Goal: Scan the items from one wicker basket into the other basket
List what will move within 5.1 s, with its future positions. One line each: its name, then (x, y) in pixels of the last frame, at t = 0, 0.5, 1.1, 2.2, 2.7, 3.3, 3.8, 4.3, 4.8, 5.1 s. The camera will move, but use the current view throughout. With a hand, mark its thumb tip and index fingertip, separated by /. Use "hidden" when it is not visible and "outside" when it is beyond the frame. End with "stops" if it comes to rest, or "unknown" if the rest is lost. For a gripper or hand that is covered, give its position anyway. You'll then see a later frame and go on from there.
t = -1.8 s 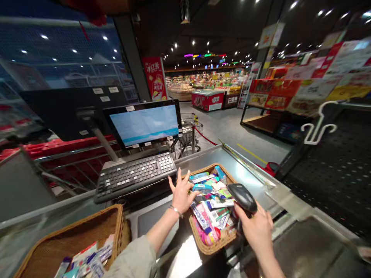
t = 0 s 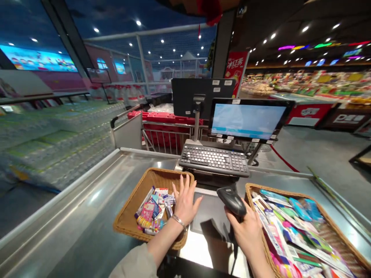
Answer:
black handheld barcode scanner: (232, 201) (207, 199) (199, 199) (203, 196) (206, 196) (211, 198) (215, 199) (216, 198) stops
flat pink packet: (148, 212) (148, 212) (148, 212) (147, 212) (164, 201) (168, 201) (169, 202) (169, 195) (175, 185) (183, 183)
left hand: (199, 197)/(196, 181) (171, 202)/(168, 189) (147, 207)/(155, 204) (155, 202)/(154, 206) (163, 196)/(158, 197) (167, 214)/(166, 194) (167, 211)/(166, 198) (168, 204)/(166, 191) (174, 195)/(171, 181) (180, 193)/(177, 178)
right hand: (228, 210)/(230, 204) (204, 208)/(206, 203) (196, 208)/(198, 204) (199, 203)/(202, 201) (201, 204)/(205, 201) (206, 206)/(210, 203) (211, 207)/(214, 203) (212, 207)/(215, 204) (213, 207)/(215, 205) (217, 209)/(219, 206)

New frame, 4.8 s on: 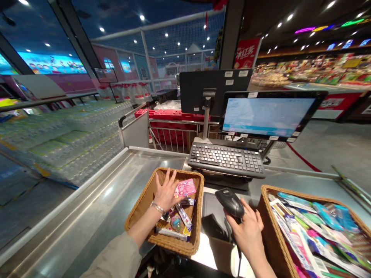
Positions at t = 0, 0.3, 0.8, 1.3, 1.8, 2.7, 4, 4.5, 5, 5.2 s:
black handheld barcode scanner: (230, 202) (233, 203) (242, 209) (249, 215) (254, 219) (261, 224) (310, 238) (343, 251) outside outside
flat pink packet: (186, 188) (194, 186) (208, 188) (218, 192) (225, 193) (229, 194) (257, 200) (271, 205) (285, 212) (292, 218)
left hand: (184, 197)/(180, 182) (191, 195)/(187, 179) (206, 197)/(202, 180) (215, 202)/(213, 182) (221, 202)/(219, 183) (228, 204)/(225, 184) (257, 211)/(255, 189) (272, 213)/(273, 193) (290, 223)/(291, 200) (297, 229)/(301, 206)
right hand: (227, 212)/(229, 209) (232, 215)/(234, 211) (242, 221)/(242, 217) (249, 228)/(249, 224) (254, 232)/(256, 224) (263, 240)/(265, 229) (304, 249)/(308, 241) (334, 258)/(334, 252) outside outside

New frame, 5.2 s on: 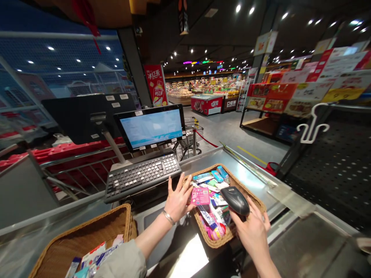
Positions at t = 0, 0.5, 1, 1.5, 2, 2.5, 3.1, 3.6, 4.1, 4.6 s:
black handheld barcode scanner: (235, 201) (248, 204) (231, 198) (197, 201) (163, 218) (148, 229) (142, 230) (144, 228) (147, 226) (148, 224)
flat pink packet: (199, 196) (213, 196) stops
left hand: (198, 205)/(195, 186) (204, 198)/(208, 184) (189, 202)/(188, 184) (158, 221)/(154, 200) (114, 256)/(109, 233) outside/(76, 259) outside/(76, 273) outside/(86, 277) outside outside
right hand: (231, 209)/(236, 202) (243, 211)/(247, 207) (226, 205)/(231, 200) (193, 212)/(198, 203) (160, 233)/(166, 223) (144, 244)/(151, 235) (138, 246)/(146, 238) (137, 243)/(147, 233) (141, 240)/(150, 232) (142, 239)/(151, 229)

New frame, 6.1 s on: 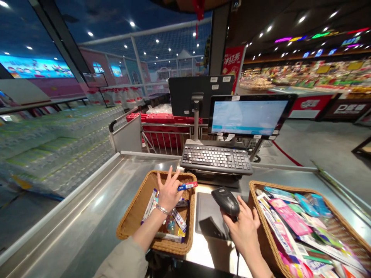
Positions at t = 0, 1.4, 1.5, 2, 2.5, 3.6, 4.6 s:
black handheld barcode scanner: (225, 201) (227, 206) (227, 206) (229, 208) (237, 210) (277, 218) (348, 246)
blue and red pack: (187, 186) (203, 185) (203, 185) (206, 186) (211, 187) (243, 190) (285, 205)
left hand: (182, 189)/(182, 188) (197, 188)/(197, 188) (198, 188)/(196, 188) (199, 188)/(199, 189) (204, 188)/(204, 189) (235, 189)/(234, 190) (276, 204)/(274, 200)
right hand: (224, 212)/(226, 208) (228, 218)/(227, 212) (228, 219)/(227, 213) (230, 221)/(230, 217) (239, 223)/(238, 217) (275, 229)/(277, 221) (340, 254)/(343, 247)

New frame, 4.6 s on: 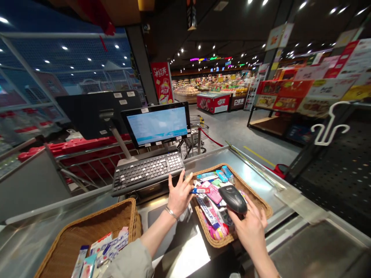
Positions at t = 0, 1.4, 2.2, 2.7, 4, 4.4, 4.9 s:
black handheld barcode scanner: (233, 199) (237, 195) (178, 202) (150, 221) (148, 225) (152, 223) (152, 223)
blue and red pack: (201, 191) (225, 219) stops
left hand: (195, 193)/(194, 190) (205, 202)/(205, 186) (141, 228)/(135, 206) (100, 265)/(90, 243) outside/(113, 271) outside/(113, 274) outside/(110, 272)
right hand: (230, 208)/(233, 201) (232, 203)/(237, 198) (175, 213)/(180, 204) (146, 235)/(152, 226) (142, 240)/(150, 232) (147, 237)/(155, 229) (148, 236)/(155, 228)

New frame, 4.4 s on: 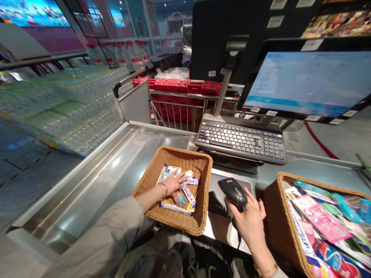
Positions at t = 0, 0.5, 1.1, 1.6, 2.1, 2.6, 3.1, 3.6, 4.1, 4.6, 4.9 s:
black handheld barcode scanner: (232, 192) (233, 191) (239, 191) (247, 193) (253, 196) (254, 199) (255, 202) (257, 201) (256, 201) (259, 203) (266, 205)
small pink and blue bottle: (180, 198) (181, 196) (192, 188) (203, 193) (207, 198) (207, 197) (208, 197) (208, 194) (201, 190) (214, 182) (227, 181)
left hand: (178, 200)/(180, 193) (179, 199)/(180, 191) (185, 185)/(188, 180) (190, 185)/(197, 184) (200, 190)/(203, 189) (201, 191)/(206, 187) (203, 192)/(208, 190) (207, 195)/(209, 187) (195, 190)/(199, 184) (212, 185)/(211, 174) (223, 183)/(224, 172)
right hand: (229, 201)/(231, 196) (229, 200)/(231, 195) (235, 202)/(238, 196) (243, 204)/(246, 198) (250, 207)/(251, 202) (251, 210)/(251, 204) (251, 214)/(252, 206) (255, 214)/(255, 205) (254, 213)/(255, 206) (258, 215)/(258, 208) (264, 219)/(264, 214)

